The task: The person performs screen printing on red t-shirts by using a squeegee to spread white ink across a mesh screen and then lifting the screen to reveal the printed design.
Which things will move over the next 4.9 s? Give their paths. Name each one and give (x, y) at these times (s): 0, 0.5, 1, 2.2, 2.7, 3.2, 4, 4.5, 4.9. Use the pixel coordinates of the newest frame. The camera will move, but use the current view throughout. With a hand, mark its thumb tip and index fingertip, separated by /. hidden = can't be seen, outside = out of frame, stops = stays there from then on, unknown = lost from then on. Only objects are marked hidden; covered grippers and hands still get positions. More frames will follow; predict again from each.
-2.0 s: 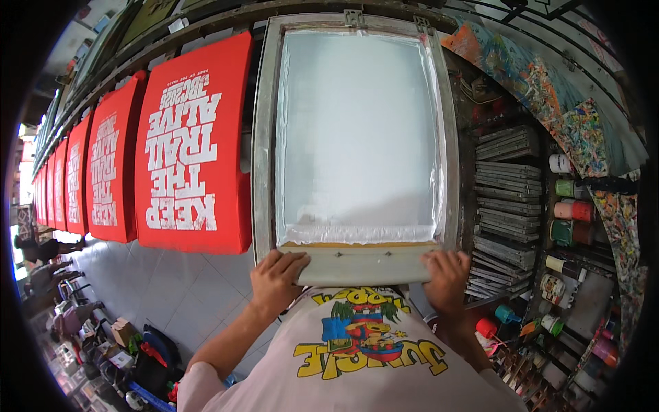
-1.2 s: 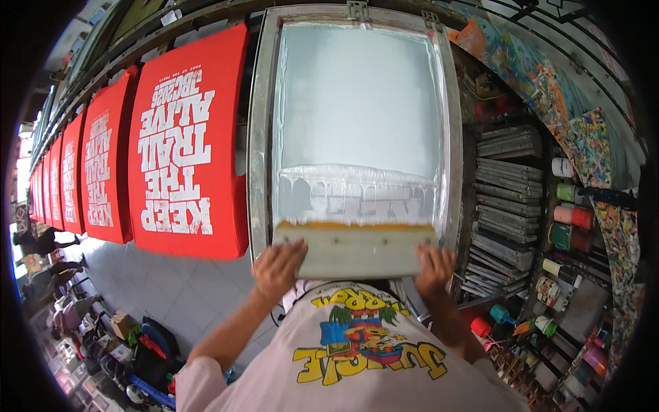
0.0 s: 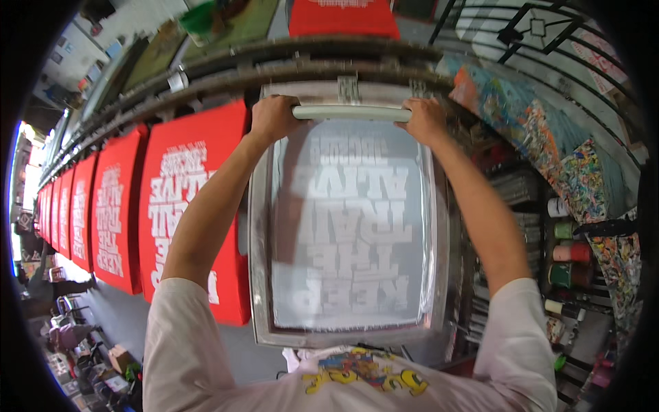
wide squeegee with yellow blade: (351, 113) (355, 314) (352, 335) (354, 260) (348, 330) (349, 320) (338, 341) (274, 393) (288, 407)
metal-framed mesh printing screen: (351, 214) (351, 214) (351, 214) (351, 214) (351, 214) (347, 213) (334, 212) (198, 314) (201, 374)
left hand: (303, 130)/(295, 111) (293, 324)/(298, 306) (300, 348)/(303, 333) (286, 265)/(286, 252) (300, 345)/(290, 333) (257, 310)/(259, 317) (230, 306)/(241, 314) (192, 406)/(195, 395) outside
right hand: (402, 129)/(404, 113) (423, 312)/(418, 303) (411, 334)/(407, 328) (418, 264)/(412, 251) (404, 346)/(402, 332) (442, 294)/(440, 296) (445, 283)/(441, 276) (292, 350)/(306, 334) (258, 375)/(268, 349)

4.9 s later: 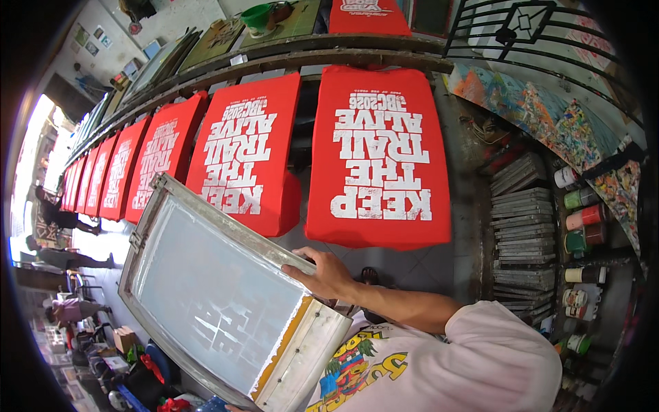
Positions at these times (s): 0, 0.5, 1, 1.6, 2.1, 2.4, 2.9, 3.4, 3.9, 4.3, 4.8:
wide squeegee with yellow blade: (304, 355) (277, 364) (213, 356) (153, 304) (123, 265) (121, 253) (127, 229) (132, 216) stops
metal-framed mesh printing screen: (216, 294) (196, 315) (158, 298) (120, 247) (129, 211) (146, 192) (160, 175) (166, 165) (168, 165) (182, 167) (188, 168)
left hand: (230, 402)/(234, 405) (224, 409)/(233, 410) (170, 379)/(178, 383) (124, 332)/(119, 326) (102, 262)/(113, 265) (106, 229)/(114, 236) (118, 205)/(118, 219) (123, 197)/(125, 209) (128, 201)/(132, 208) (138, 172)/(140, 171) (142, 148)/(147, 160)
right hand: (285, 271)/(299, 256) (240, 290)/(258, 278) (193, 289)/(214, 280) (138, 238)/(154, 233) (142, 218)/(154, 220) (155, 224)/(169, 232) (175, 205)/(185, 215) (182, 189)/(192, 200) (176, 193)/(188, 196) (180, 157)/(198, 148) (197, 135)/(210, 137)

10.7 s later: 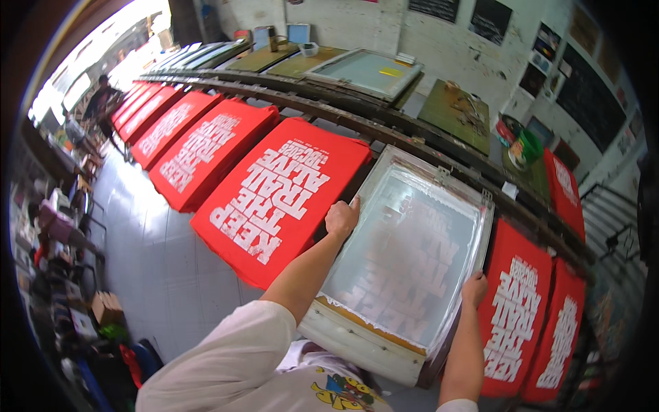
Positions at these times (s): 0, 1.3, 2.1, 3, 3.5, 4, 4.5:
left hand: (358, 197)/(345, 212) (361, 196)/(351, 212) (359, 197)/(350, 212) (357, 197)/(345, 209) (356, 196)/(343, 207) (352, 193)/(340, 209) (346, 190)/(337, 209)

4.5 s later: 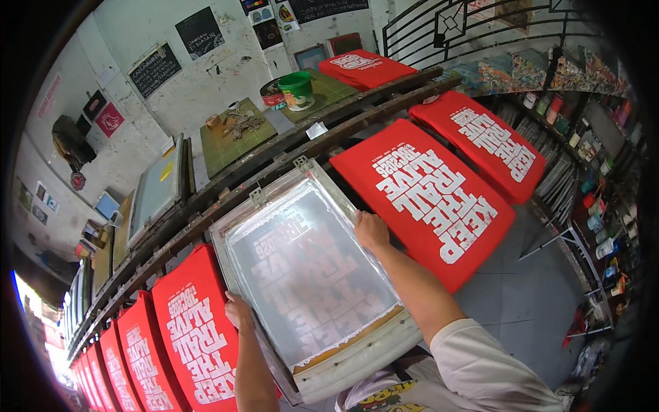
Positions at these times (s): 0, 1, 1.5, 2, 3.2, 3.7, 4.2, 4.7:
wide squeegee with yellow blade: (355, 356) (355, 356) (355, 356) (355, 356) (355, 357) (347, 351) (328, 319) (268, 211)
metal-framed mesh printing screen: (309, 276) (313, 273) (320, 264) (318, 260) (319, 264) (312, 278) stops
left hand: (227, 290)/(241, 304) (229, 293)/(238, 303) (233, 288)/(247, 296) (232, 286)/(247, 294) (227, 290)/(237, 293) (324, 372)/(311, 350) (289, 352)/(286, 337) (241, 232)/(237, 226)
right hand: (360, 212)/(363, 223) (356, 214)/(359, 221) (368, 202)/(371, 205) (368, 200)/(372, 205) (398, 352)/(384, 338) (389, 335)/(377, 321) (384, 290)/(376, 283) (304, 190)/(296, 182)

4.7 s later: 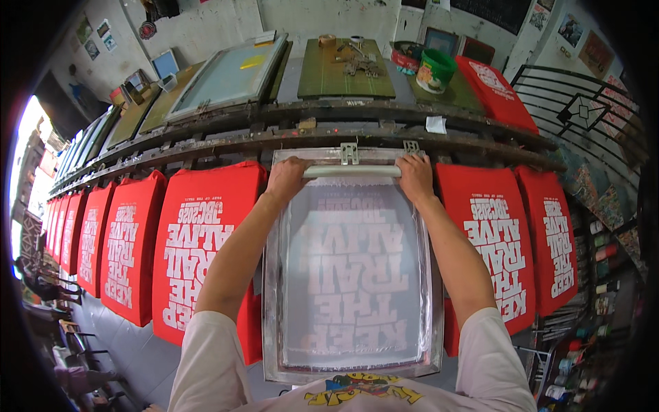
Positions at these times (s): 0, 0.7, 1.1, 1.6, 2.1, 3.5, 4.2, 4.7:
wide squeegee with yellow blade: (352, 172) (356, 335) (358, 371) (356, 251) (355, 172) (358, 382) (354, 257) (351, 184)
left hand: (309, 176)/(308, 166) (302, 341)/(308, 326) (303, 382)/(309, 368) (301, 267)/(310, 249) (319, 175)/(310, 162) (302, 393)/(309, 378) (298, 270)/(307, 252) (309, 209)/(294, 189)
right hand: (398, 175)/(397, 163) (417, 331)/(414, 329) (412, 370)/(411, 368) (409, 252)/(406, 248) (397, 175)/(400, 166) (415, 374)/(414, 373) (410, 260)/(404, 251) (409, 206)/(411, 191)

